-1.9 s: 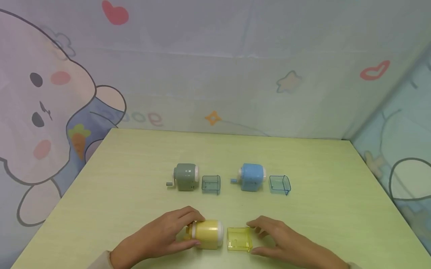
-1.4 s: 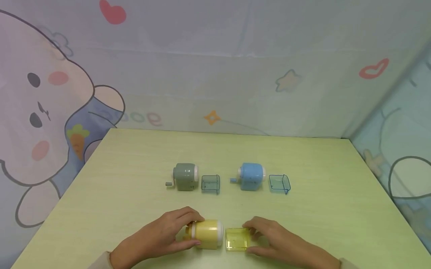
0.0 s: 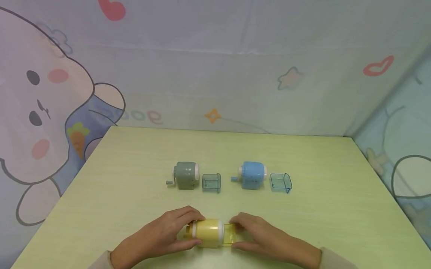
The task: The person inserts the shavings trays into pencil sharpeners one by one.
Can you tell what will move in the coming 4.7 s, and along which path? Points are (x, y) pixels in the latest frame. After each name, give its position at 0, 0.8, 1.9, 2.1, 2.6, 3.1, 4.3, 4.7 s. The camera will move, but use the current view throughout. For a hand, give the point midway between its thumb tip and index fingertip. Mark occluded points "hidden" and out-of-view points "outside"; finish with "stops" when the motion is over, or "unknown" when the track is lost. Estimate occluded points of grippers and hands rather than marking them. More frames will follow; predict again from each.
right hand: (235, 227) (230, 228) (228, 229) (227, 230) (224, 228) (222, 225) (220, 225) (224, 224)

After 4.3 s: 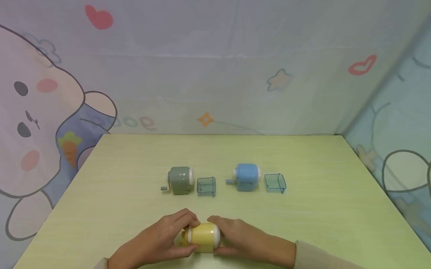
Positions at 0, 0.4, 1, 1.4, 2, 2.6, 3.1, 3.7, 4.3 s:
left hand: (205, 230) (206, 230) (199, 210) (195, 197) (188, 180) (189, 177) stops
right hand: (216, 229) (220, 227) (229, 210) (229, 197) (224, 188) (221, 182) (219, 180) (217, 181) (215, 182)

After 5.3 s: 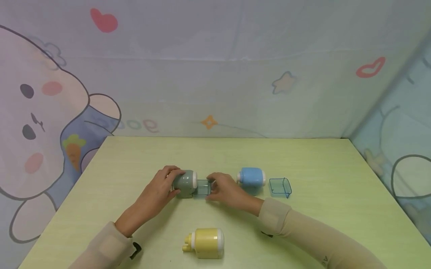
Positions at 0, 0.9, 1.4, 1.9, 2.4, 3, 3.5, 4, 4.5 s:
right hand: (213, 185) (208, 182) (205, 182) (203, 183) (201, 184) (201, 183) (200, 184) (199, 184) (203, 182)

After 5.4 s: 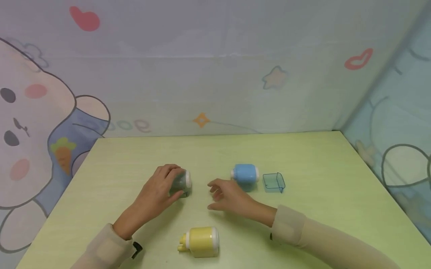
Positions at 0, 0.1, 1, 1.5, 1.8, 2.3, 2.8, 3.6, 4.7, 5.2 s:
left hand: (192, 179) (193, 178) (214, 178) (219, 178) (223, 177) (229, 175) (234, 173) (241, 171) stops
right hand: (215, 192) (217, 193) (251, 196) (265, 185) (276, 180) (286, 176) (285, 177) (282, 178) stops

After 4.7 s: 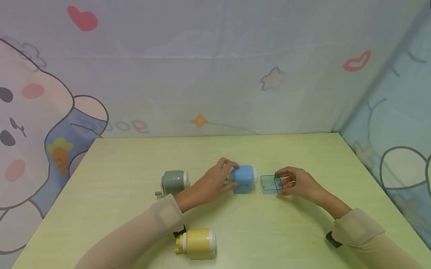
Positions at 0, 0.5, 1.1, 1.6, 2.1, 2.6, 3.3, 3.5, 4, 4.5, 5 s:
clear blue shavings tray: (271, 184) (270, 183) (266, 183) (262, 182) (261, 181) (259, 181) (257, 183) (255, 184) hidden hidden hidden
right hand: (278, 180) (277, 179) (273, 178) (270, 177) (268, 177) (264, 177) (258, 177) (256, 177) stops

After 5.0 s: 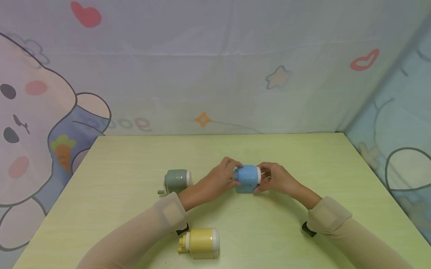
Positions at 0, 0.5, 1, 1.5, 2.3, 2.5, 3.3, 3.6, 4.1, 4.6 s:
left hand: (245, 172) (245, 172) (245, 172) (245, 172) (245, 172) (245, 172) (245, 172) (245, 173) (243, 171) (233, 174)
right hand: (257, 178) (257, 178) (256, 178) (255, 178) (255, 178) (255, 178) (254, 178) (255, 178) (255, 178) (264, 183)

